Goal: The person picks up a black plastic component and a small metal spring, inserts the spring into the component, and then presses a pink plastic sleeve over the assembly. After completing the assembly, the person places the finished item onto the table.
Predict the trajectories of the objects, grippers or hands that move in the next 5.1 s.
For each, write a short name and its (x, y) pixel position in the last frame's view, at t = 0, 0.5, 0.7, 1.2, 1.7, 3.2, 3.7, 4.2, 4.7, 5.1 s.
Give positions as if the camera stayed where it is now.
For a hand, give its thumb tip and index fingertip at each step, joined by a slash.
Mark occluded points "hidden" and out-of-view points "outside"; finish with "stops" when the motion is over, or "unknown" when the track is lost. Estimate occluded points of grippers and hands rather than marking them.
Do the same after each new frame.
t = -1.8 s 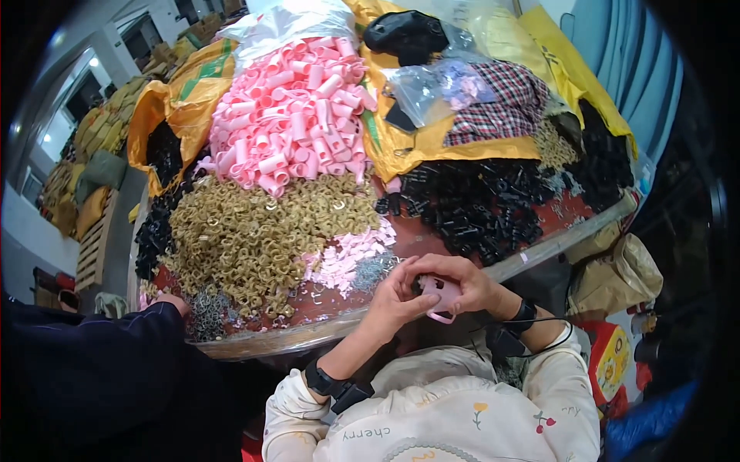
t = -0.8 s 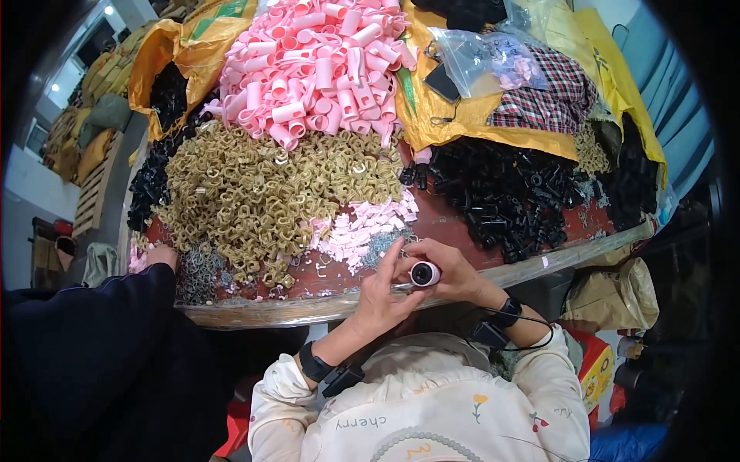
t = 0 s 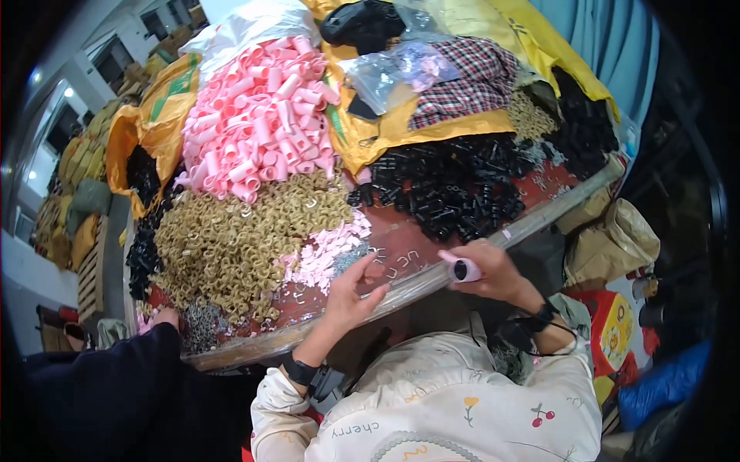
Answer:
pink plastic sleeve with black insert: (465, 269) (558, 322) hidden hidden hidden hidden hidden hidden hidden hidden
black plastic component: hidden hidden hidden (355, 222) (298, 277) (321, 258) (319, 261) (326, 269) (333, 271) (328, 259)
left hand: (383, 287)/(372, 252) (436, 240)/(440, 225) (420, 237)/(423, 229) (362, 220)/(358, 213) (285, 283)/(298, 273) (337, 250)/(338, 253) (336, 255)/(340, 259) (341, 263)/(339, 265) (341, 265)/(336, 268) (341, 253)/(338, 259)
right hand: (455, 288)/(455, 256) (553, 324)/(560, 312) (513, 273)/(514, 258) (419, 260)/(420, 255) (376, 270)/(378, 268) (343, 254)/(343, 255) (340, 259)/(341, 262) (344, 260)/(345, 263) (346, 257)/(349, 266) (346, 252)/(351, 258)

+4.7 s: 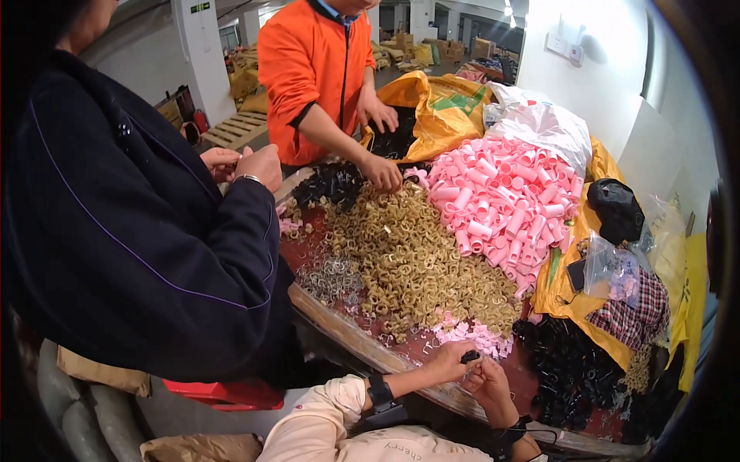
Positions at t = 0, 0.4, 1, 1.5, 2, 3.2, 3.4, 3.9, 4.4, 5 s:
black plastic component: (469, 357) (469, 346) (469, 352) (466, 354) (465, 354) (456, 371) (454, 372) (452, 369) (430, 347) (426, 339)
left hand: (479, 359)/(472, 357) (482, 351)/(474, 351) (482, 358)/(481, 353) (477, 358)/(478, 350) (473, 356)/(478, 353) (452, 369)/(458, 368) (451, 372)/(458, 371) (446, 366)/(453, 365) (419, 348)/(432, 348) (413, 344)/(427, 341)
right hand: (485, 358)/(481, 364) (487, 354)/(484, 360) (487, 355)/(484, 361) (485, 357)/(482, 361) (489, 362)/(491, 363) (461, 377)/(465, 377) (461, 377)/(466, 377) (459, 373)/(462, 373) (452, 351)/(454, 345) (431, 352)/(431, 337)

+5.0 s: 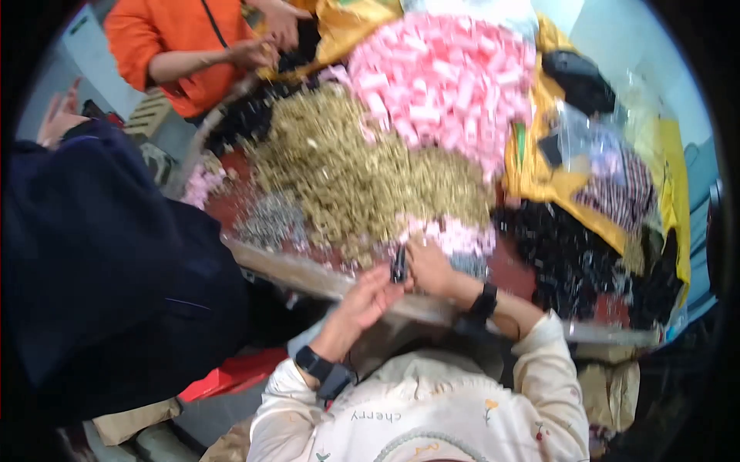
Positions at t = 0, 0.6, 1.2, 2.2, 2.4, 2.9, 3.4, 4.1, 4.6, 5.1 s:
black plastic component: (399, 264) (424, 248) (432, 250) (415, 255) (419, 264) (426, 275) (423, 280) (413, 274) (428, 279) (439, 277)
left hand: (386, 274)/(400, 266) (413, 252)/(423, 249) (418, 256)/(429, 254) (401, 265)/(415, 257) (406, 272)/(420, 263) (410, 282)/(421, 271) (409, 285)/(422, 280) (402, 278)/(411, 278) (418, 283)/(428, 283) (426, 281)/(439, 279)
right hand: (410, 274)/(405, 258) (434, 269)/(435, 260) (433, 282)/(436, 266) (441, 285)/(439, 258) (442, 293)/(439, 274) (432, 299)/(430, 282) (429, 300)/(429, 282) (492, 282)/(494, 270) (484, 288)/(489, 282) (458, 284)/(461, 285)

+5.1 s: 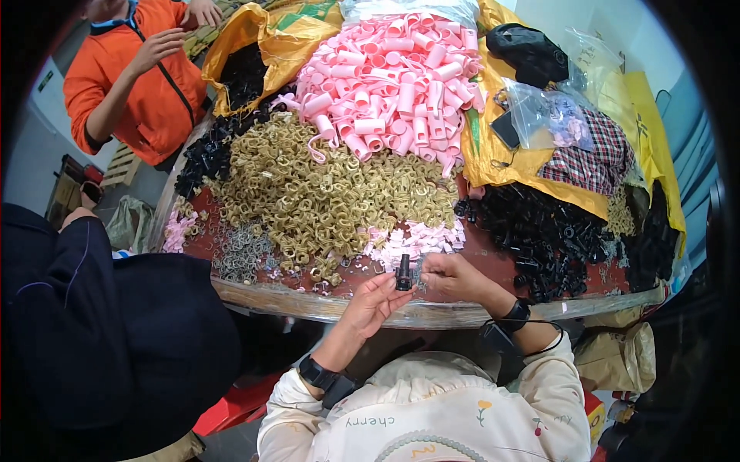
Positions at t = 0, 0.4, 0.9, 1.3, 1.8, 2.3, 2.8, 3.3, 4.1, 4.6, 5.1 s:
black plastic component: (404, 274) (395, 271) (392, 270) (400, 276) (399, 276) (397, 278) (363, 259) (375, 252) (387, 264) (389, 268) (368, 251)
tan plastic ring: hidden hidden hidden hidden hidden hidden hidden (392, 249) (388, 267) (388, 271) (369, 259)
small metal spring clip: (421, 277) (408, 271) (412, 264) (407, 278) hidden hidden hidden hidden hidden hidden hidden
left hand: (390, 280)/(405, 275) (384, 279)/(396, 270) (382, 280)/(393, 271) (387, 284)/(399, 276) (387, 284)/(398, 278) (388, 286)/(396, 280) (353, 269)/(361, 264) (370, 262)/(377, 256) (378, 275)/(384, 266) (378, 274)/(387, 269) (366, 260)/(368, 252)
right hand: (425, 277)/(429, 277) (412, 271)/(411, 273) (416, 267)/(417, 271) (413, 281)/(411, 277) (411, 288)/(415, 283) (408, 287)/(413, 282) (386, 240)/(386, 234) (392, 256)/(389, 255) (392, 263)/(394, 261) (390, 265)/(391, 258) (415, 255)/(414, 251)

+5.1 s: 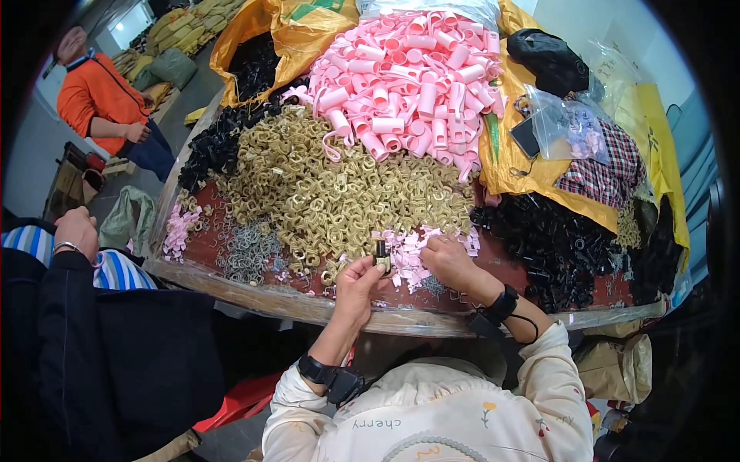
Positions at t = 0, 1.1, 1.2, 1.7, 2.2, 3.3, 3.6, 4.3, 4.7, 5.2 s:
black plastic component: (382, 256) (415, 267) (415, 267) (401, 223) (416, 227) (422, 254) hidden hidden hidden hidden
tan plastic ring: (383, 264) (411, 275) (409, 274) (396, 229) (408, 229) hidden hidden hidden hidden hidden
pink plastic sleeve with strap: hidden hidden hidden hidden (523, 178) (436, 255) (441, 276) (578, 415) (561, 370) (561, 419)
left hand: (380, 266)/(382, 257) (405, 278)/(413, 273) (403, 275)/(413, 271) (392, 227)/(397, 220) (404, 225)/(410, 216) (422, 255)/(424, 242) (427, 265)/(423, 242) (527, 259)/(525, 241) (588, 343)/(597, 311) (514, 254)/(518, 238)
right hand: (428, 261)/(427, 257) (415, 285)/(418, 271) (417, 278)/(422, 266) (452, 140)/(464, 127) (505, 182)/(497, 173) (435, 231)/(435, 237) (437, 290)/(427, 254) (572, 414)/(583, 406) (546, 383)/(563, 349) (553, 430)/(567, 418)

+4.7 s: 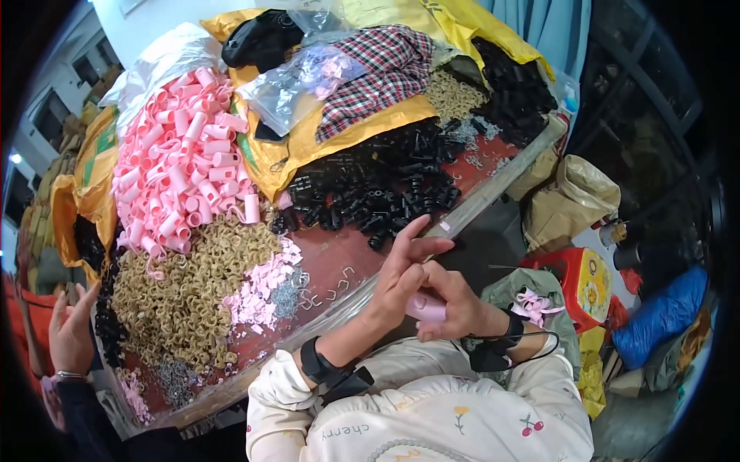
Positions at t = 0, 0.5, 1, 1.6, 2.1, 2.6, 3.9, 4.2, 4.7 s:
pink plastic sleeve with strap: (427, 307) (527, 306) hidden hidden hidden hidden hidden hidden hidden
black plastic component: hidden hidden hidden (246, 313) (272, 303) (264, 301) (253, 303) (252, 304) (259, 305)
left hand: (422, 265)/(425, 216) (321, 233)/(312, 218) (274, 227)/(269, 221) (244, 314)/(247, 303) (283, 301)/(278, 296) (274, 295)/(273, 292) (263, 296)/(268, 299) stops
right hand: (415, 333)/(412, 285) (530, 322)/(534, 300) (376, 279)/(372, 268) (309, 301)/(311, 299) (282, 297)/(284, 300) (274, 291)/(277, 298) (268, 298)/(269, 295) stops

